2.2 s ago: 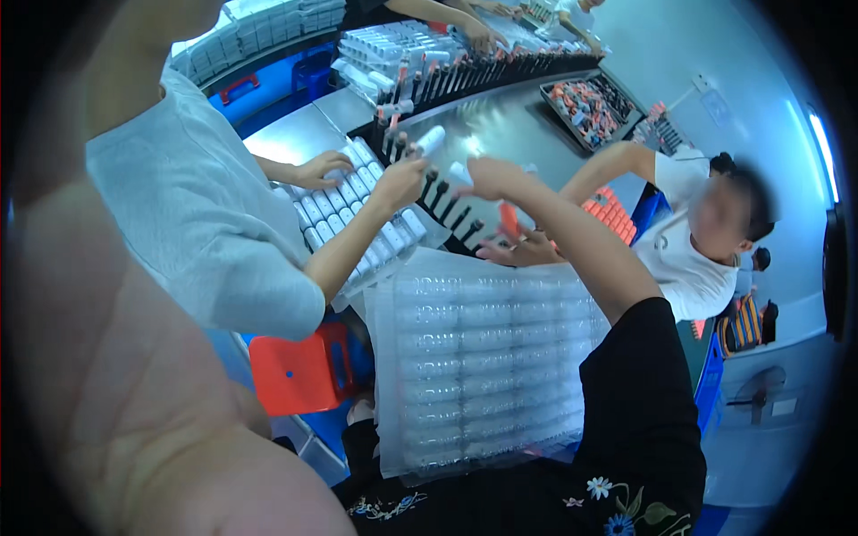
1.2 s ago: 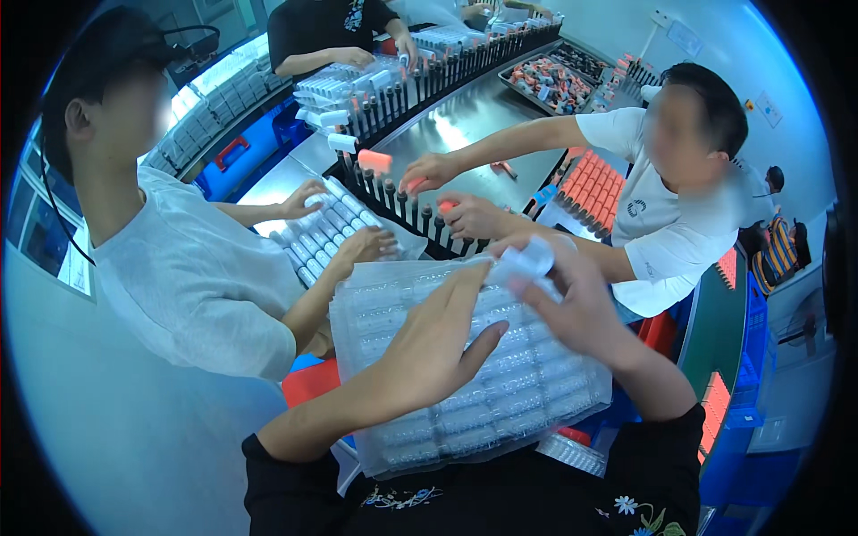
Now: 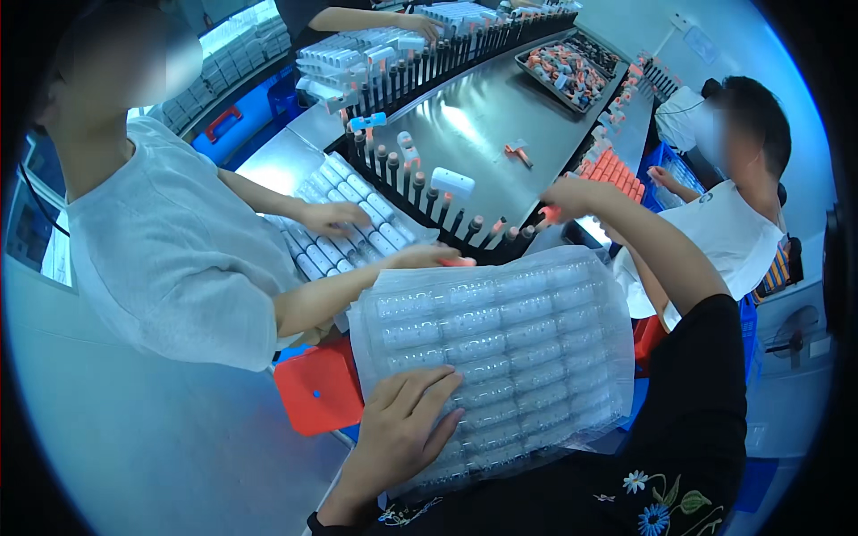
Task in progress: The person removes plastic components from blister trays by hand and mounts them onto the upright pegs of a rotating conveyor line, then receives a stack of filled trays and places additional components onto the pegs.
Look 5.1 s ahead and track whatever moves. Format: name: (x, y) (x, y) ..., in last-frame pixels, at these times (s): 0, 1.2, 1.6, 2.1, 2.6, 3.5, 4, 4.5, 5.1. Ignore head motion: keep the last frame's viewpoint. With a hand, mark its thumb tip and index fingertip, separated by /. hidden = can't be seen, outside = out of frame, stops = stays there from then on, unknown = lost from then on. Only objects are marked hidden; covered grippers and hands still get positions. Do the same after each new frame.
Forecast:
translucent plastic sheet: (493, 364) (493, 364) (493, 364) (481, 364) (511, 373) (622, 406) (624, 464) (583, 452) (566, 400)
empty clear blister tray: (489, 373) (489, 373) (489, 373) (488, 371) (524, 361) (667, 383) (659, 471) (645, 428) (587, 378)
left hand: (449, 414)/(451, 378) (445, 431)/(437, 400) (462, 435)/(459, 400) (368, 388)/(366, 362) (304, 334)/(306, 293) (583, 364)/(601, 345) (633, 433)/(632, 434) (604, 426)/(595, 435) (567, 382)/(554, 393)
right hand: (545, 220)/(532, 201) (573, 226)/(571, 227) (590, 217)/(584, 215) (610, 332)/(604, 329) (644, 397)/(653, 371) (659, 431)/(662, 416) (634, 478)/(638, 465) (592, 444)/(598, 436) (589, 414)/(587, 417)

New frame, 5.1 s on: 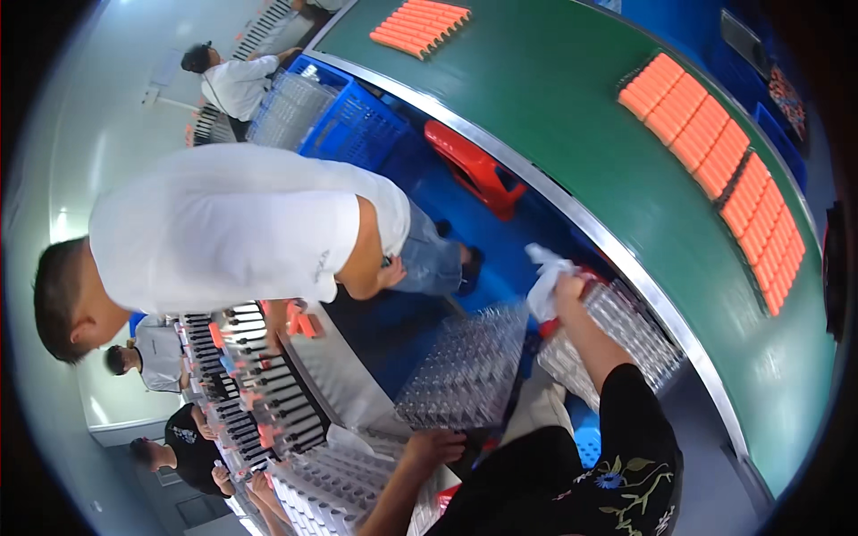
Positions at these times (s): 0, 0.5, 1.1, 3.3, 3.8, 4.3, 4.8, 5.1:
empty clear blister tray: (464, 368) (452, 365) (593, 357) (565, 396) stops
blister tray of white shells: (335, 482) (335, 482) (335, 482) (369, 515) (353, 517) (371, 508) (369, 510) (365, 517)
white plastic shell: hidden hidden hidden hidden hidden outside (276, 442) (285, 454)
white plastic shell: hidden hidden hidden hidden hidden outside (288, 448) (282, 443)
left hand: (441, 428)/(457, 433) (423, 434)/(433, 437) (449, 449)/(439, 418) outside outside outside (289, 449)/(275, 436) (294, 458)/(283, 452)
right hand: (569, 264)/(576, 260) (528, 260)/(533, 254) (647, 383)/(637, 388) (650, 348)/(659, 339) (340, 528)/(318, 517) (360, 524)/(337, 512) (364, 525)/(338, 512) (369, 534)/(343, 528)

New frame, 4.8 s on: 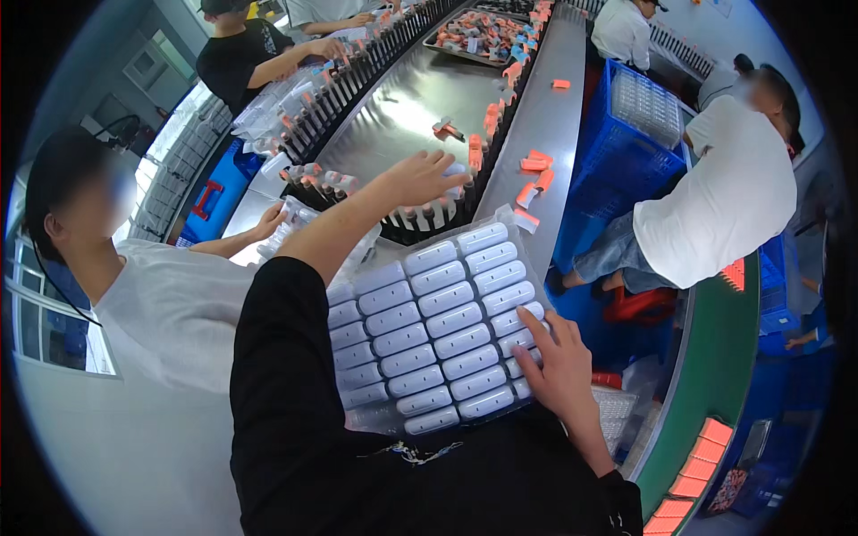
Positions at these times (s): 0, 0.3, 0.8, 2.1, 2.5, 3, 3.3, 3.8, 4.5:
blister tray of white shells: (436, 328) (435, 329) (437, 329) (432, 340) (442, 343) (444, 345) (459, 343) (484, 317) (487, 318)
white plastic shell: (453, 174) (412, 184) (356, 180) hidden hidden hidden hidden hidden hidden
white plastic shell: (449, 192) (454, 182) (461, 167) hidden hidden hidden hidden hidden hidden
white plastic shell: hidden hidden hidden (442, 164) (447, 173) (412, 188) hidden hidden hidden
white plastic shell: hidden hidden hidden (485, 383) (485, 383) (485, 383) (482, 374) (439, 276) (401, 191)
white plastic shell: hidden hidden hidden (525, 337) (525, 337) (525, 337) (525, 337) (523, 332) (501, 135)
left hand: (444, 193)/(466, 173) (424, 200)/(408, 180) (469, 173)/(455, 170) (477, 405)/(450, 386) (493, 414)/(471, 383) (480, 403)/(471, 365) (498, 413)/(471, 363) (447, 167)/(453, 120) (414, 194)/(386, 200)
right hand: (520, 350)/(525, 311) (521, 364)/(526, 332) (539, 386)/(525, 353) (447, 193)/(440, 173) (453, 184)/(450, 166) (441, 195)/(442, 192) (521, 303)/(506, 276) (532, 337)/(512, 300) (508, 159)/(488, 129)

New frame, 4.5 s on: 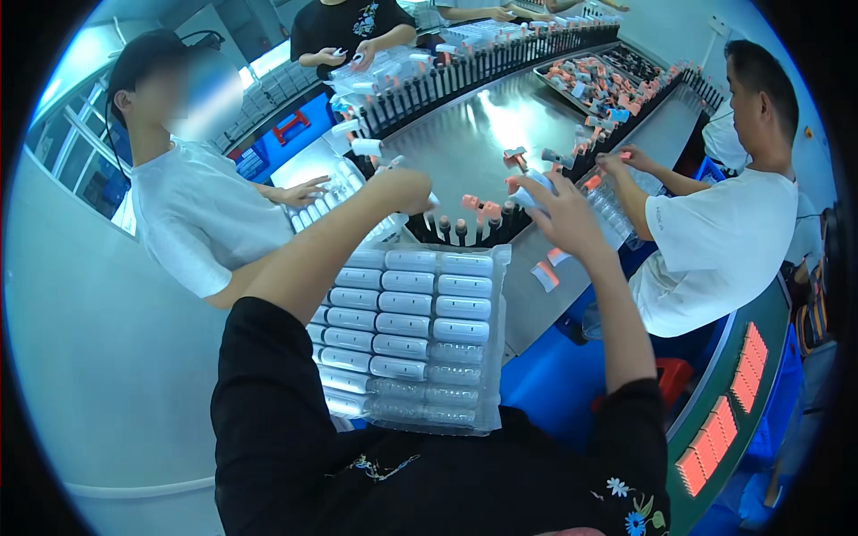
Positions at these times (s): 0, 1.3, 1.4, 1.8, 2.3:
white plastic shell: hidden (445, 199) (427, 197) (414, 203) hidden
white plastic shell: (531, 190) (478, 196) (464, 201) hidden hidden
left hand: (437, 210)/(413, 205) (441, 220)/(432, 196) (430, 221)/(415, 196) (398, 261)/(394, 247) (400, 375)/(415, 338)
right hand: (530, 215)/(521, 180) (476, 207)/(483, 193) (463, 212)/(473, 198) (495, 206)/(493, 195) (470, 336)/(464, 304)

